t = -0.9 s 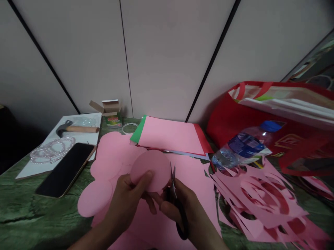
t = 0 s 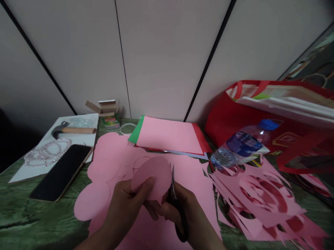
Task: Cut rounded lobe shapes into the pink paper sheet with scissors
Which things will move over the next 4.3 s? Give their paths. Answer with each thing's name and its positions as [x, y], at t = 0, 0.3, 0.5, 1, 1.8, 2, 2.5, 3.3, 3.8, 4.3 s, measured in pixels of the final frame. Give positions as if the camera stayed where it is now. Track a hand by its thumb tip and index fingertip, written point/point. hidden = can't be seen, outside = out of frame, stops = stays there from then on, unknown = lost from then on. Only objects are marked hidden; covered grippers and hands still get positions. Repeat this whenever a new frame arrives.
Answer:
black-handled scissors: [176, 201] [189, 190] [191, 189] [176, 200] [176, 201] [177, 201] [176, 202] [176, 202] [193, 192] [175, 202]
left hand: [157, 179]/[161, 213] [158, 178]/[163, 213] [161, 182]/[163, 213] [152, 175]/[154, 206] [155, 180]/[152, 209] [152, 176]/[150, 209] [152, 182]/[142, 210] [152, 183]/[141, 210] [157, 181]/[148, 210] [153, 175]/[155, 207]
right hand: [159, 204]/[165, 206] [172, 184]/[176, 186] [172, 184]/[178, 181] [158, 203]/[164, 202] [157, 206]/[160, 204] [158, 206]/[163, 203] [159, 213]/[165, 206] [157, 211]/[164, 206] [170, 189]/[178, 185] [155, 210]/[163, 203]

